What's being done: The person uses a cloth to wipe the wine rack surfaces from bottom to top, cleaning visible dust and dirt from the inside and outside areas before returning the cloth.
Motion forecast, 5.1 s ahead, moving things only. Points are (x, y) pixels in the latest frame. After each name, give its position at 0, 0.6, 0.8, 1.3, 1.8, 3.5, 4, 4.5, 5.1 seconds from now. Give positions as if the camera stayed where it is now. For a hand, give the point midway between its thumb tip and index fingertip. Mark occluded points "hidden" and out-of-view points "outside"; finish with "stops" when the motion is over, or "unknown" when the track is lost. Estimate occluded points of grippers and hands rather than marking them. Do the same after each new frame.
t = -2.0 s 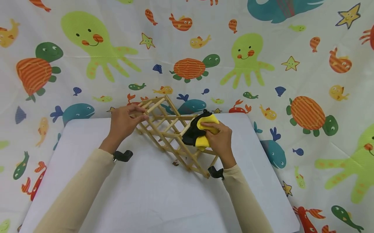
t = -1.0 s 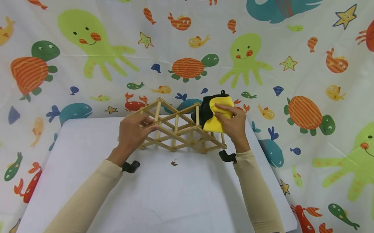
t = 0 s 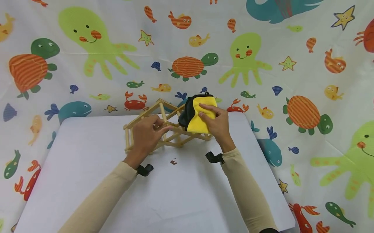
yellow and black cloth: (198, 114) (199, 126) (195, 120) (182, 109) (171, 118) (163, 129) (162, 124) (164, 131) (164, 130)
left hand: (163, 127) (141, 133) (141, 133) (142, 136) stops
right hand: (196, 109) (199, 120) (196, 115) (178, 105) (167, 115) (155, 127) (157, 123) (157, 128) (155, 127)

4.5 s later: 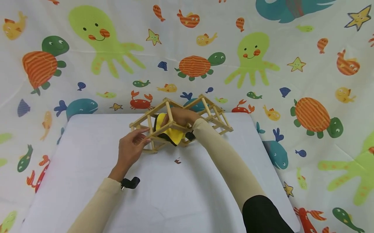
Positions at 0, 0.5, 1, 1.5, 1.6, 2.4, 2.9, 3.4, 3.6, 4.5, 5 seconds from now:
yellow and black cloth: (168, 129) (168, 128) (168, 128) (172, 122) (173, 119) (155, 90) (143, 108) (140, 121) (142, 113) (126, 111) (128, 122)
left hand: (146, 135) (146, 135) (146, 135) (146, 134) (146, 134) (141, 136) (129, 144) (128, 146) stops
right hand: (162, 126) (160, 124) (160, 125) (168, 121) (170, 117) (151, 87) (139, 108) (141, 121) (139, 113) (123, 111) (127, 122)

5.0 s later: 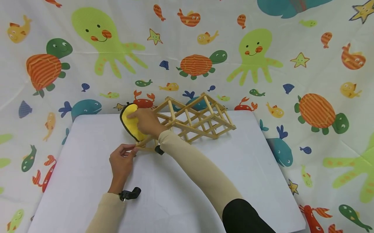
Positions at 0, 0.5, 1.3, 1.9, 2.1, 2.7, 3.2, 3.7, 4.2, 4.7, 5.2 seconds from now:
yellow and black cloth: (131, 122) (129, 125) (130, 127) (130, 128) (126, 116) (129, 124) (154, 86) (147, 97) (142, 93) (144, 105) (125, 129)
right hand: (130, 121) (129, 126) (128, 122) (127, 126) (125, 116) (128, 121) (152, 83) (144, 95) (143, 92) (143, 102) (124, 127)

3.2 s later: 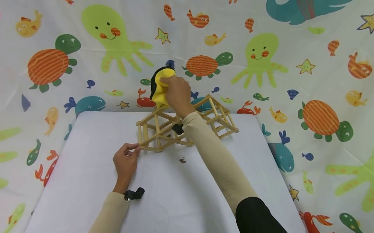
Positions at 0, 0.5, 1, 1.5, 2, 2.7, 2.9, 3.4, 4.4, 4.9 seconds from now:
yellow and black cloth: (161, 86) (153, 96) (149, 92) (150, 104) (130, 127) (174, 112) (171, 122) (159, 135) (168, 137) (226, 116)
left hand: (135, 146) (135, 146) (135, 147) (136, 149) (137, 149) (136, 149) (136, 149) (136, 149) (134, 149) (148, 128)
right hand: (159, 82) (150, 95) (150, 91) (149, 101) (129, 125) (171, 109) (166, 121) (154, 134) (170, 134) (228, 109)

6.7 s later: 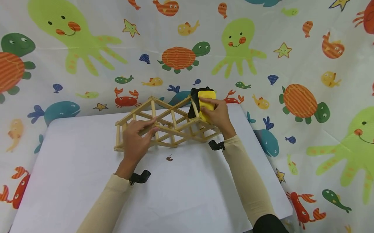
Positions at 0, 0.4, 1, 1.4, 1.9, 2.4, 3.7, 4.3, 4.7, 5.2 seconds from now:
yellow and black cloth: (203, 105) (204, 102) (225, 102) (218, 113) (222, 109) (202, 107) (186, 117) (187, 117) (183, 119) (183, 115)
right hand: (198, 103) (198, 99) (221, 99) (213, 111) (217, 106) (197, 108) (182, 113) stops

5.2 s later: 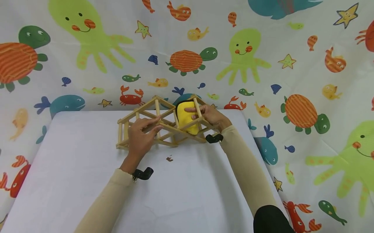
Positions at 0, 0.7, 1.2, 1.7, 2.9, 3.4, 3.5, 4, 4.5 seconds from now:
yellow and black cloth: (187, 117) (211, 96) (170, 101) (170, 108) (150, 121) (151, 125) (151, 125) (150, 125) (171, 92)
left hand: (157, 122) (157, 122) (155, 123) (140, 127) (122, 141) stops
right hand: (185, 117) (207, 92) (164, 98) (163, 110) (146, 116) (150, 116) (149, 118) (149, 122) (164, 90)

